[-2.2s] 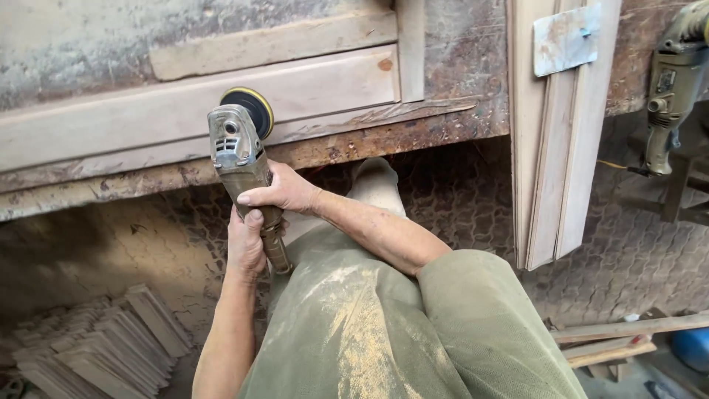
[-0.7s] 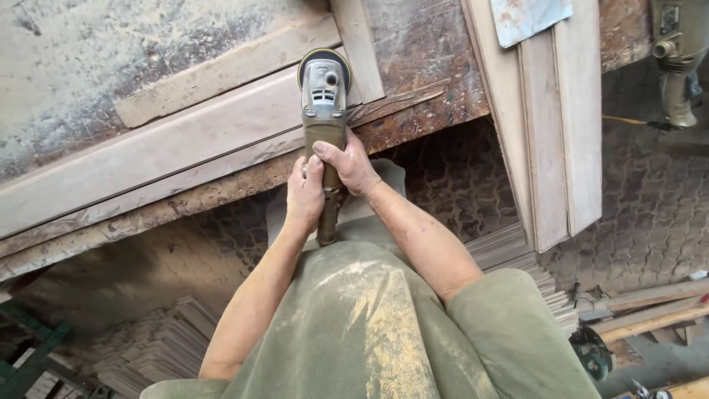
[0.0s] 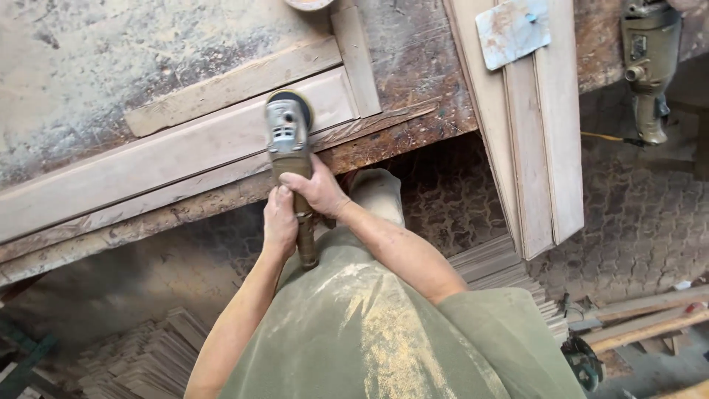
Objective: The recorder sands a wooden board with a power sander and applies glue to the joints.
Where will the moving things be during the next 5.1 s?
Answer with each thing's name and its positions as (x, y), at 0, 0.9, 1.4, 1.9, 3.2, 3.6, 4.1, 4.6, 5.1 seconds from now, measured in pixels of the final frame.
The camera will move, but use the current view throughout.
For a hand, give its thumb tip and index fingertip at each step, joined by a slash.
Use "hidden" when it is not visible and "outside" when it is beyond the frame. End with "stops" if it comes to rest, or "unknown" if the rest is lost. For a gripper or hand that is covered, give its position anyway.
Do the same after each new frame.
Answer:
olive and silver power sander: (291, 166) (294, 175) (297, 170) (249, 188) (132, 203) outside outside (235, 168) (212, 183)
left hand: (284, 184)/(296, 185) (288, 206)/(290, 200) (288, 200)/(291, 194) (235, 215)/(242, 208) (122, 227)/(145, 221) outside/(11, 275) outside/(30, 278) (205, 194)/(221, 192) (187, 207)/(207, 198)
right hand: (288, 177)/(289, 160) (281, 198)/(279, 185) (289, 189)/(289, 177) (248, 203)/(250, 193) (121, 216)/(134, 201) outside outside (244, 171)/(242, 178) (222, 190)/(216, 177)

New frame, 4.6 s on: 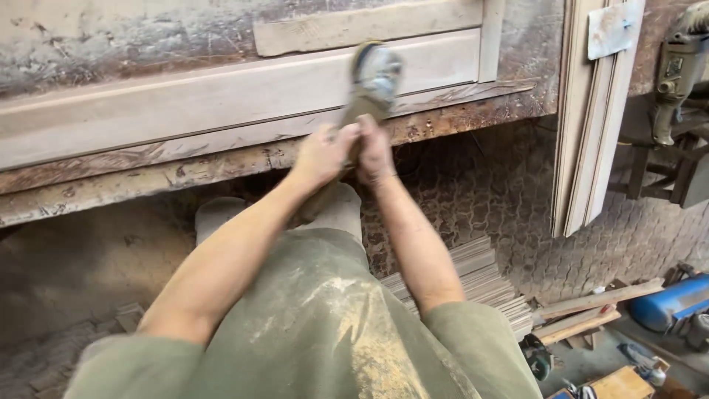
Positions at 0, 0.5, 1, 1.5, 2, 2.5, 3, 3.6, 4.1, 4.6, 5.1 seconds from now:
olive and silver power sander: (363, 113) (355, 120) outside (13, 198) (79, 188) outside outside (154, 185) (404, 125) (150, 187) (10, 231)
left hand: (352, 130)/(343, 137) (342, 138)/(331, 140) outside/(39, 225) outside/(36, 228) (51, 227)/(93, 224) outside/(10, 239) outside/(27, 244) (145, 213)/(157, 207) (390, 145)/(369, 141) (136, 220)/(138, 213) (1, 263)/(52, 243)
right hand: (362, 121)/(349, 130) (364, 129)/(341, 121) outside outside/(5, 213) (69, 218)/(80, 209) outside outside (142, 201)/(149, 181) (408, 134)/(380, 132) (135, 206)/(143, 196) outside/(11, 233)

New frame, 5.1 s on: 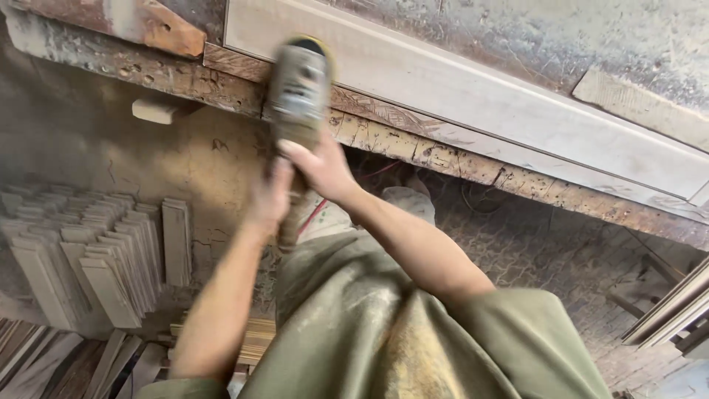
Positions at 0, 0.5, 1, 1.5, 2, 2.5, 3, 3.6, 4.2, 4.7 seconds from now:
olive and silver power sander: (296, 131) (245, 119) (477, 182) (688, 223) (417, 134) (289, 124) (603, 211) (635, 344) (679, 344) outside
left hand: (286, 159)/(298, 153) (234, 152)/(259, 151) (465, 204)/(445, 193) (693, 238)/(633, 217) (396, 165)/(373, 149) (279, 140)/(306, 133) (586, 229)/(550, 217) (547, 343)/(561, 325) (536, 317)/(530, 290) (522, 223)/(510, 202)
right hand: (289, 148)/(290, 132) (233, 141)/(243, 122) (472, 192)/(464, 176) (700, 234)/(668, 203) (407, 152)/(400, 142) (285, 134)/(289, 114) (599, 214)/(579, 203) (645, 374)/(639, 339) (660, 338)/(673, 324) outside

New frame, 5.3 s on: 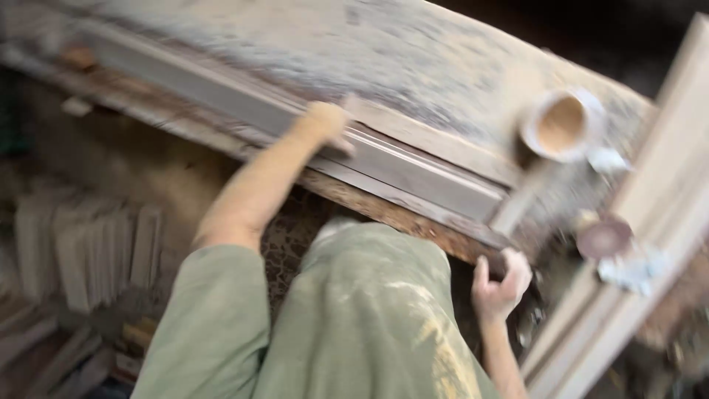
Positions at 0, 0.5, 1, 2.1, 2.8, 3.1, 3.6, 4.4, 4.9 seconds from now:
long pale wooden board: (299, 124) (305, 237) (248, 192) (197, 101) (176, 99) (169, 90) (184, 101) (157, 40) outside
left hand: (350, 158)/(341, 126) (315, 242)/(295, 224) (220, 234)/(212, 248) outside unknown
right hand: (481, 261)/(505, 254) (343, 225)/(367, 217) (271, 177)/(282, 176) (250, 76)/(250, 80) (221, 95)/(232, 94) (215, 100)/(221, 98) (241, 118)/(250, 114) (235, 57)/(245, 63) (151, 73)/(171, 70)

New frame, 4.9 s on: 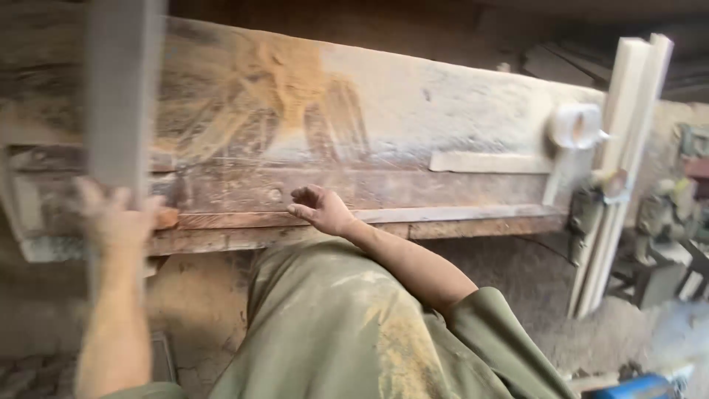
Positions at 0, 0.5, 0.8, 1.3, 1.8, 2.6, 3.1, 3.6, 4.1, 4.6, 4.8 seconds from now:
long pale wooden board: (120, 139) (160, 145) (181, 148) (214, 153) stops
white plastic cup of sawdust: (575, 126) (575, 126) (575, 126) (575, 126) (558, 119) (432, 39) (416, 36) (429, 28) (563, 120) (570, 131) (570, 131)
left hand: (158, 201)/(133, 200) (161, 208)/(139, 183) (284, 203)/(258, 209) (374, 189)/(348, 183) (325, 121)/(283, 130) (342, 87)/(294, 85) (393, 126)/(364, 129) (480, 50)/(465, 54) (430, 157)/(417, 152) (431, 222)/(420, 208) (421, 226)/(407, 211)
right hand: (292, 208)/(293, 196) (412, 212)/(415, 207) (479, 189)/(484, 183) (552, 159)/(556, 157) (552, 138)/(553, 140) (449, 52)/(453, 48) (435, 54)/(436, 50) (449, 49)/(447, 50) (554, 141)/(557, 141) (485, 245)/(482, 234) (487, 286)/(483, 279)

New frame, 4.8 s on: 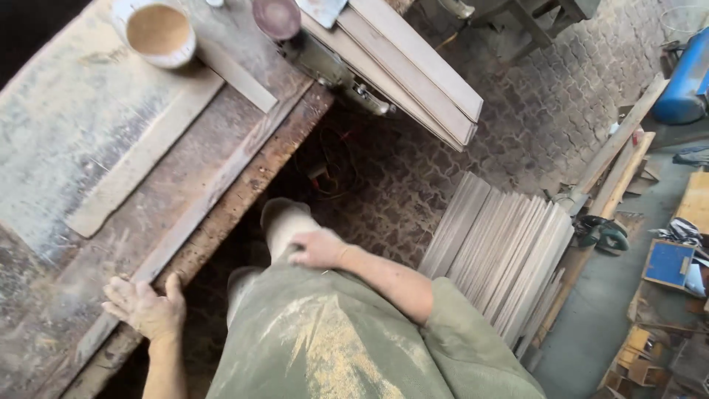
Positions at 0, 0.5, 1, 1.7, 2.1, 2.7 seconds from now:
long wooden board with an orange spot: (371, 13) outside outside (242, 82) (228, 242) (120, 282)
left hand: (180, 279)/(148, 286) (237, 305)/(209, 321) (281, 253)/(266, 269) (281, 194)/(271, 195) (192, 275)/(180, 265) (108, 329)/(110, 334)
right hand: (293, 260)/(295, 250) (412, 74)/(429, 55) (432, 53)/(439, 55) (381, 117)/(382, 108) (300, 204)/(297, 184) (199, 258)/(172, 240)

